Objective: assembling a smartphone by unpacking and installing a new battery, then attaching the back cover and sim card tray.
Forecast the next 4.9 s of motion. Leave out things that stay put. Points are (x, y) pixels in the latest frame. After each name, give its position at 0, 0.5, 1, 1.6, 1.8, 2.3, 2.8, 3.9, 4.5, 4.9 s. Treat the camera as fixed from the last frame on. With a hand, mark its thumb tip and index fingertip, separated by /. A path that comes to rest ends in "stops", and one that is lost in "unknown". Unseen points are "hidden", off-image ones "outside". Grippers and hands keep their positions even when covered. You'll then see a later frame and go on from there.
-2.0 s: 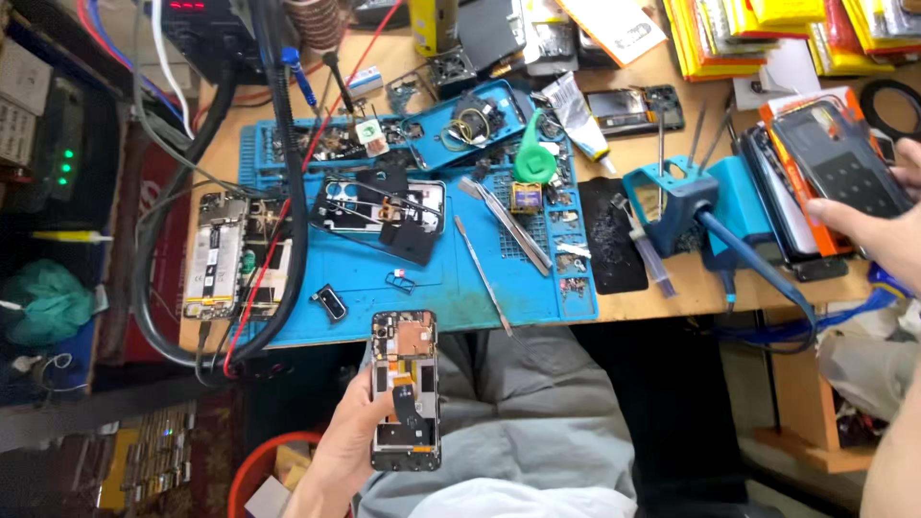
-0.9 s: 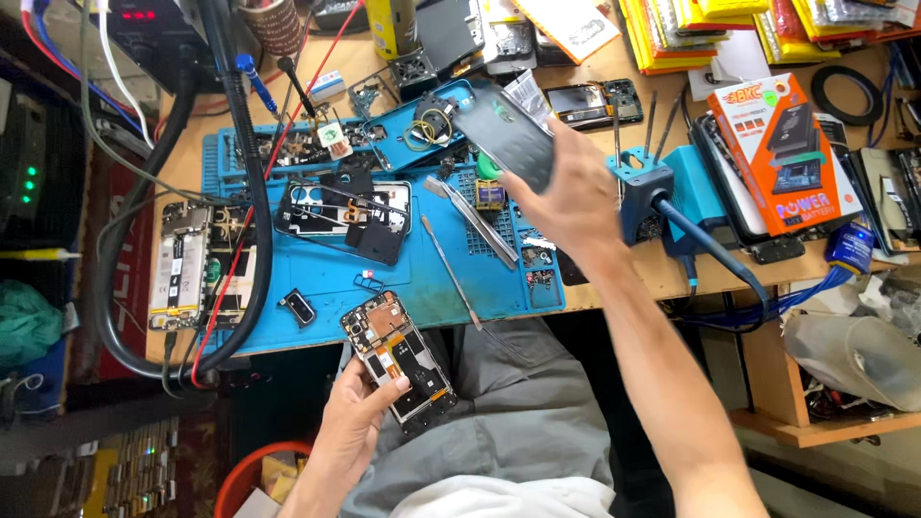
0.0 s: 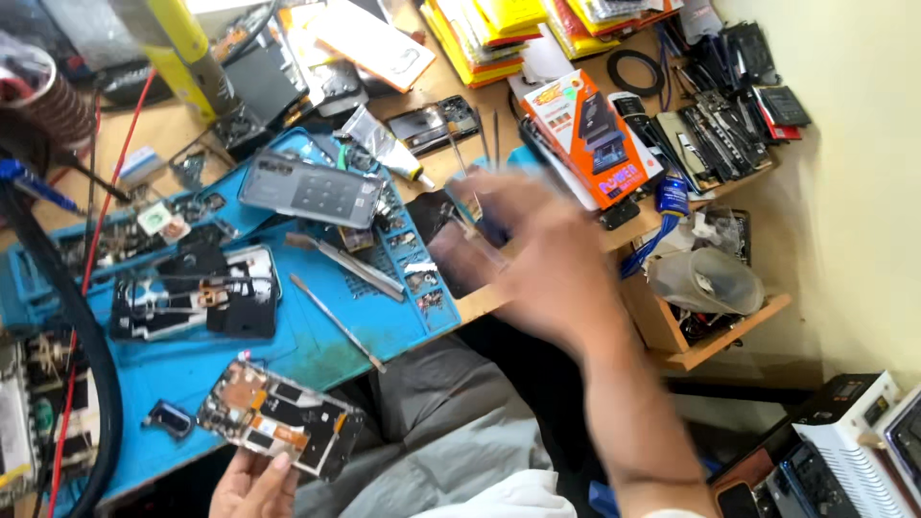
opened smartphone body: (279, 417) (199, 431) (254, 424) (254, 417) (255, 413) (246, 406) stops
orange battery box: (586, 137) (599, 193) (617, 269) (404, 345) (400, 358) outside (175, 512) (145, 517) (147, 512) outside
small metal blade: (406, 278) (406, 278) (406, 278) (406, 278) (406, 278) (406, 278) (407, 273) (158, 495) (358, 352) (402, 256)
left hand: (287, 455)/(270, 423) (213, 456)/(197, 442) (260, 446)/(252, 438) (256, 448)/(245, 453) (255, 443)/(250, 451) outside/(274, 460) outside/(210, 461) outside/(129, 484) outside/(124, 488) outside/(181, 475)

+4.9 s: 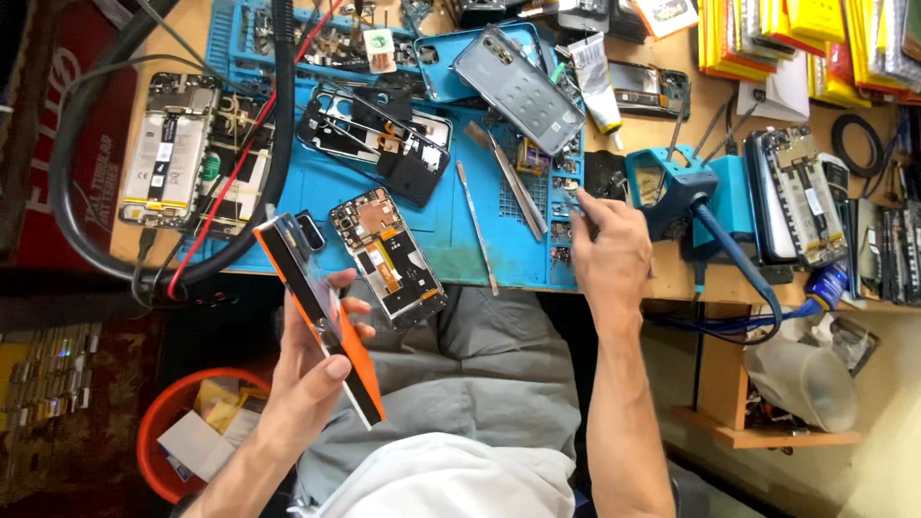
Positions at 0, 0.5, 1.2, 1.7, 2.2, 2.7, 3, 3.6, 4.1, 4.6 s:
orange battery box: (321, 319) (330, 307) (373, 279) (395, 282) (391, 283) (384, 285) (299, 305) outside hidden hidden
white and orange battery pouch: hidden hidden (390, 286) (402, 297) (412, 300) (406, 322) (519, 340) (598, 302) (456, 373) (445, 297)
left hand: (344, 357)/(336, 281) (340, 356)/(276, 255) (334, 392)/(332, 273) (343, 406)/(344, 267) (332, 393)/(353, 266) (315, 384)/(343, 260) (278, 344)/(322, 273) outside/(42, 434) (377, 369)/(400, 334) (416, 313)/(412, 278)
right hand: (579, 215)/(582, 196) (357, 386)/(344, 318) (428, 300)/(425, 255) (430, 273)/(434, 252) (390, 330)/(415, 263) (396, 342)/(421, 299) (514, 353)/(533, 309) (623, 290)/(598, 288) (454, 363)/(435, 304) (489, 300)/(478, 289)

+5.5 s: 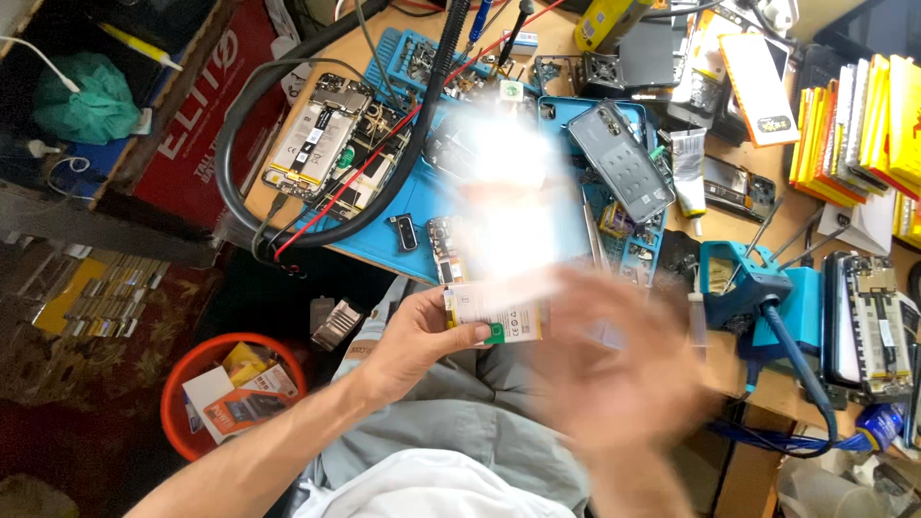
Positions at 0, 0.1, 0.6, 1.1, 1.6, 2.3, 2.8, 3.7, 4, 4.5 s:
white and orange battery pouch: (504, 201) (277, 337) hidden hidden hidden hidden hidden hidden hidden hidden
silver phone battery: (498, 314) (496, 321) (480, 328) (467, 336) (461, 340) (483, 326) (486, 319) (481, 324) (476, 325) (470, 304)
left hand: (485, 331)/(491, 306) (487, 342)/(493, 309) (470, 315)/(484, 297) (446, 288)/(478, 283) (455, 300)/(456, 302) (482, 316)/(498, 305) (484, 327)/(494, 311) (480, 325)/(500, 314) (478, 325)/(499, 320) (460, 302)/(478, 292)
right hand: (618, 290)/(618, 263) (376, 351)/(369, 308) (513, 339)/(519, 306) (497, 356)/(489, 335) (488, 365)/(484, 337) (529, 306)/(535, 286) (518, 297)/(519, 293) (509, 310)/(510, 305) (504, 313)/(504, 307) (489, 326)/(488, 326)

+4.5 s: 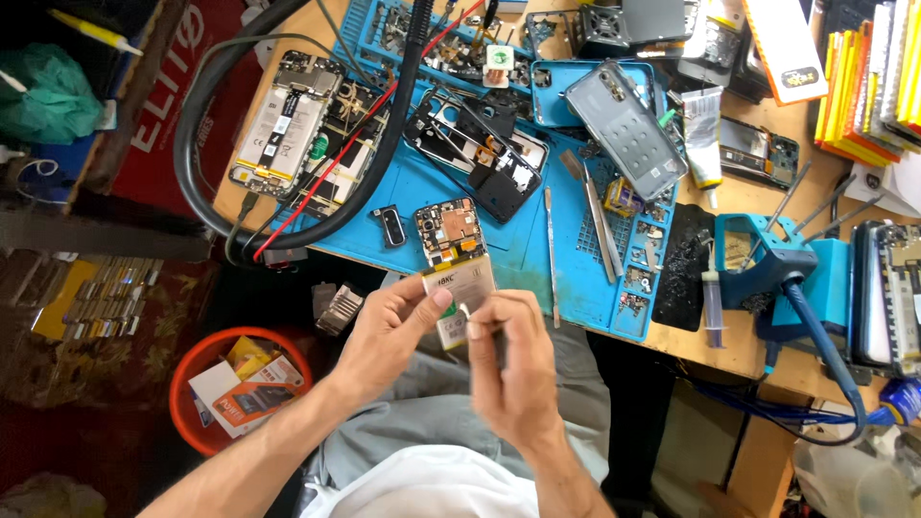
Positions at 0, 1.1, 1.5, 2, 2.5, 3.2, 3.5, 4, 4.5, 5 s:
opened smartphone body: (452, 237) (452, 237) (452, 237) (452, 237) (452, 237) (452, 237) (466, 301) (480, 340) (412, 311) (364, 295)
silver phone battery: (462, 299) (431, 297) (419, 290) (436, 300) (470, 284) (589, 300) (583, 286) (594, 286) (584, 279) (459, 306)
left hand: (449, 299)/(471, 284) (446, 305)/(438, 285) (414, 274)/(409, 269) (446, 299)/(421, 257) (449, 319)/(454, 257) (465, 342)/(434, 381) (459, 315)/(454, 321) (473, 361)/(468, 291) (455, 332)/(438, 275) (470, 367)/(436, 275)
right hand: (481, 326)/(480, 325) (458, 319)/(451, 311) (479, 331)/(462, 326) (466, 320)/(457, 333) (491, 315)/(459, 312) (592, 325)/(603, 290) (594, 295)/(591, 273) (595, 301)/(605, 272) (597, 303)/(608, 285) (478, 317)/(484, 291)

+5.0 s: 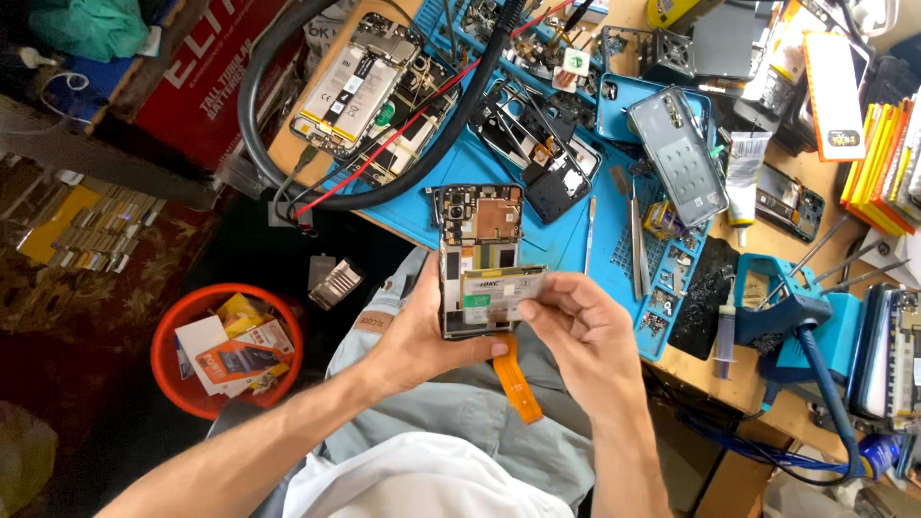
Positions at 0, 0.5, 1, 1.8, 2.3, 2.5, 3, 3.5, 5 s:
opened smartphone body: (479, 259) (485, 255) (490, 252) (485, 252) (538, 282) (557, 283) (597, 275) (675, 311) (705, 372)
silver phone battery: (502, 295) (483, 284) (485, 285) (476, 281) (505, 311) (514, 311) (544, 303) (575, 328) (585, 387)
left hand: (507, 356)/(482, 261) (445, 249)/(491, 226) (455, 262)/(485, 229) (460, 264)/(480, 234) (509, 308)/(508, 274) (514, 311)/(518, 276) (551, 301)/(553, 267) (566, 336)/(567, 314) (614, 348)/(610, 316)
right hand: (520, 309)/(529, 285) (502, 296)/(517, 266) (514, 289)/(524, 269) (519, 294)/(529, 279) (531, 292)/(528, 280) (550, 300)/(539, 282) (570, 316)/(561, 294) (619, 314)/(650, 317) (620, 361)/(640, 359)

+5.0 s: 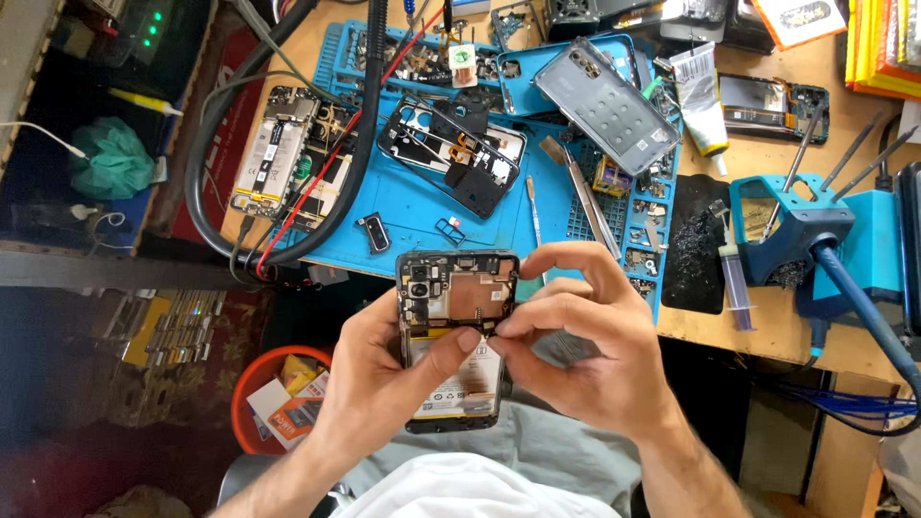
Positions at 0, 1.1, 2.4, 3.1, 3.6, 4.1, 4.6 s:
opened smartphone body: (455, 338) (452, 332) (437, 324) (464, 320) (467, 346) (457, 353) (454, 352)
silver phone battery: (455, 377) (448, 360) (453, 360) (464, 350) (474, 384) stops
left hand: (474, 331)/(481, 298) (482, 340)/(482, 312) (466, 321)/(476, 291) (499, 383)/(448, 273) (493, 357)/(496, 317) (487, 364)/(497, 328) (483, 366)/(480, 339)
right hand: (494, 341)/(505, 336) (507, 350)/(513, 311) (492, 329)/(486, 286) (510, 312)/(513, 286) (520, 351)/(526, 314) (511, 363)/(514, 328) (511, 367)/(516, 331)

